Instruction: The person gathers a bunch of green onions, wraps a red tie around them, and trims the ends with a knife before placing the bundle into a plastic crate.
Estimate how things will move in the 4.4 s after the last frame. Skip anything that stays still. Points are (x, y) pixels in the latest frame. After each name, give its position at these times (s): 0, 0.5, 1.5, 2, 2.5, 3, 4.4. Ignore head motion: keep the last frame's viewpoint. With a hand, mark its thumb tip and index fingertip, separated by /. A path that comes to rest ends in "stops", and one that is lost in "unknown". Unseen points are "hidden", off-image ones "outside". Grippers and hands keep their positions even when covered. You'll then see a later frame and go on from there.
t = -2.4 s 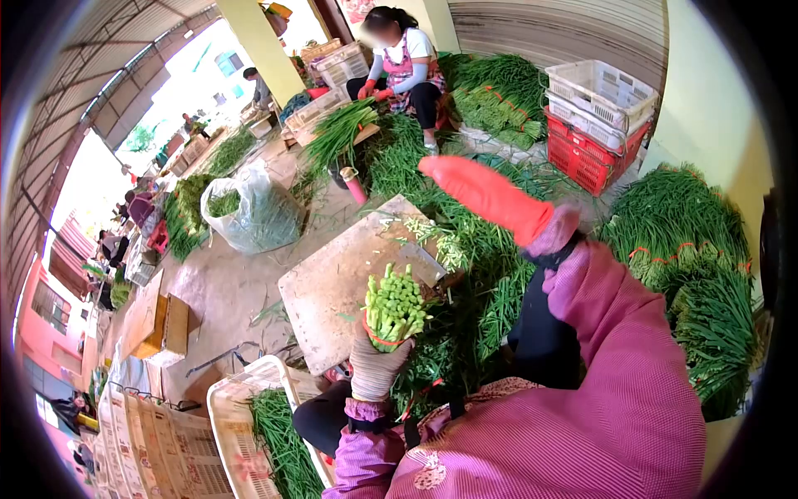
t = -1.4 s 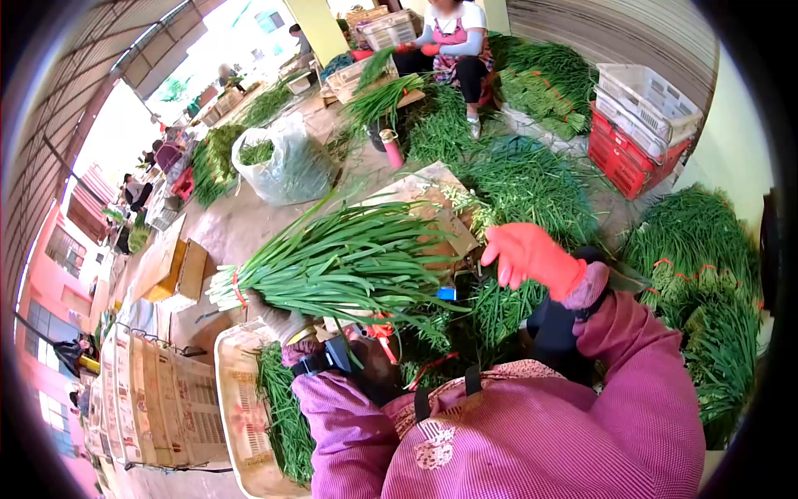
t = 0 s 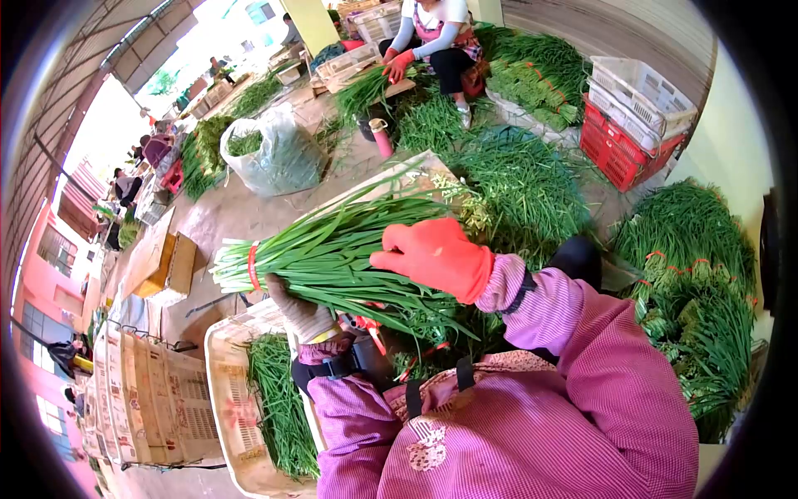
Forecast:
bunch of green onions with red tie: (334, 259) (368, 249) (370, 248) (381, 251) (396, 254) (386, 227) (404, 272)
left hand: (265, 272)/(280, 241) (285, 255)/(301, 230) (308, 264)/(319, 235) unknown
right hand: (380, 256)/(398, 245) (477, 159)/(461, 191) (402, 256)/(415, 279) (433, 254)/(448, 273) (478, 217)/(435, 277) (426, 243)/(410, 269) (382, 226)/(394, 240)

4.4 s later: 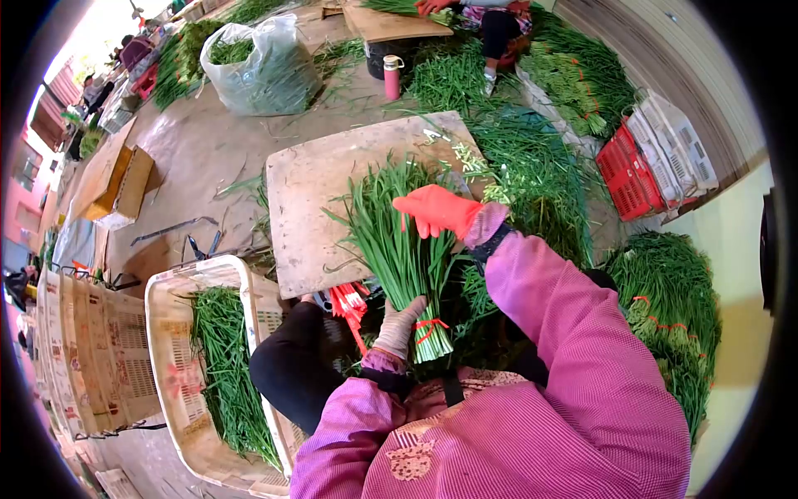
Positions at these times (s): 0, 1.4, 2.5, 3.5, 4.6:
left hand: (423, 297)/(408, 284) (442, 304)/(409, 282) (432, 298)/(410, 280) (431, 298)/(412, 282) (395, 289)/(416, 282)
right hand: (401, 202)/(409, 222) (418, 261)/(421, 266) (434, 259)/(437, 267) (428, 281)/(424, 276) (423, 324)/(429, 313)

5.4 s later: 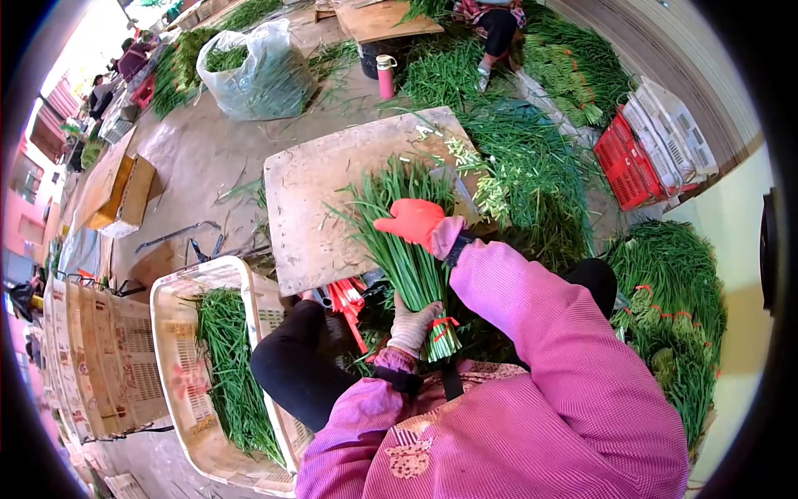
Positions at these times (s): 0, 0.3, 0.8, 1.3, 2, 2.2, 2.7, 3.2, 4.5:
left hand: (437, 302)/(409, 283) (419, 293)/(410, 282) (428, 291)/(413, 279) (422, 292)/(417, 289) (420, 289)/(414, 294) (422, 286)/(415, 285) (414, 291)/(411, 287) (419, 294)/(413, 289) (423, 297)/(414, 290)
right hand: (381, 217)/(397, 224) (410, 201)/(418, 221) (410, 219)/(417, 228) (430, 197)/(423, 203) (422, 284)/(422, 264) (421, 284)/(414, 263) (418, 272)/(419, 254) (410, 259)/(418, 268) (434, 276)/(420, 273)

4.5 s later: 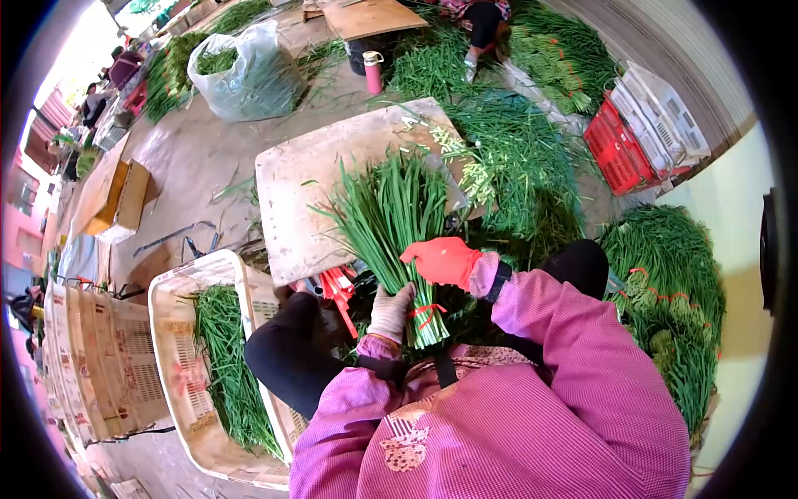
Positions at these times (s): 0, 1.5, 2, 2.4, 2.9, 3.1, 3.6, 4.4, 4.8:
bunch of green onions with red tie: (397, 240) (402, 241) (398, 244) (394, 249) (397, 252) (398, 256) (401, 252) (401, 240) (401, 248)
left hand: (411, 281)/(403, 275) (410, 298)/(406, 278) (397, 282)/(401, 274) (382, 281)/(390, 281) (380, 280)/(384, 282) (380, 280)/(386, 281) (377, 281)/(384, 281) (369, 277)/(382, 280) (377, 278)/(384, 280)
right hand: (420, 259)/(407, 257) (400, 179)/(395, 173) (406, 202)/(389, 192) (397, 195)/(398, 199) (378, 221)/(373, 226) (392, 235)/(376, 232) (394, 258)/(384, 266) (382, 281)/(386, 294) (452, 151)/(439, 154)

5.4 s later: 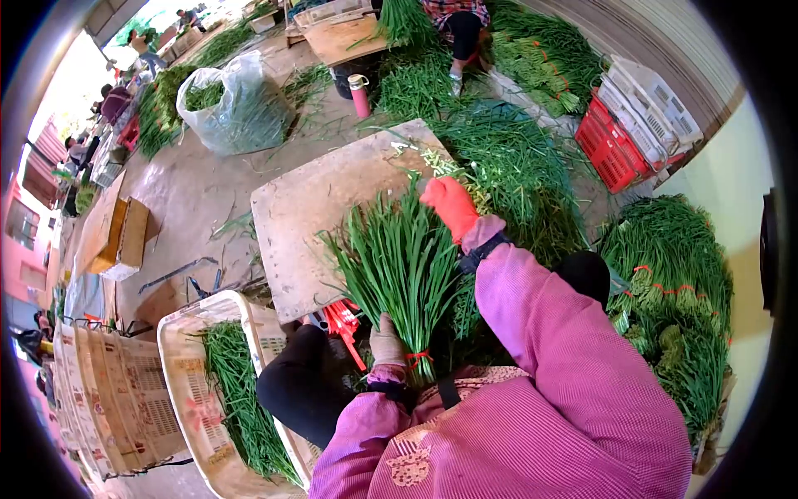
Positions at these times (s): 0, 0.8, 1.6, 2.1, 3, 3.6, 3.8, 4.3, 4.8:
left hand: (381, 311)/(387, 310) (401, 303)/(382, 304) (387, 306)/(396, 305) stops
right hand: (425, 185)/(426, 190) (387, 274)/(384, 262) (382, 245)/(386, 244) (363, 244)/(363, 244) (372, 229)/(382, 236) (353, 226)/(362, 235) (363, 229)/(369, 240) (403, 247)/(400, 260) (414, 285)/(418, 277)

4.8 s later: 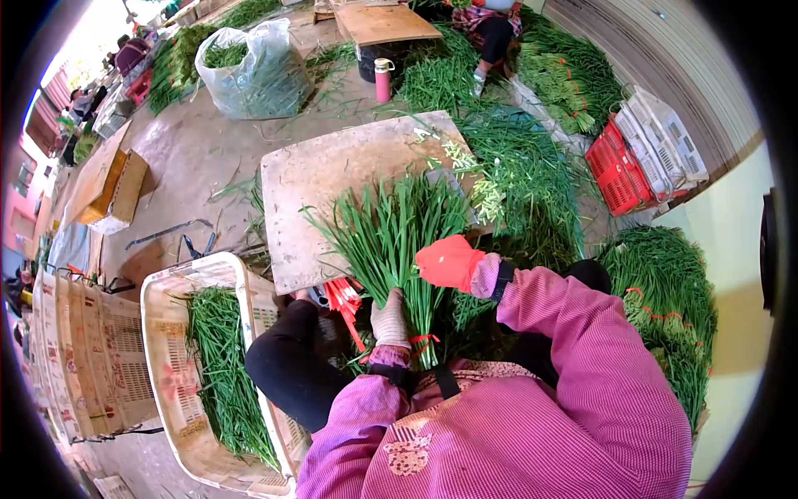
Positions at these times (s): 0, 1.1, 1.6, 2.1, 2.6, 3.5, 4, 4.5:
right hand: (426, 269)/(431, 262) (389, 207)/(389, 208) (370, 238)/(357, 232) (358, 229)/(363, 239) (363, 186)/(365, 191) (382, 219)/(379, 227) (429, 275)/(442, 238) (439, 272)/(450, 227)

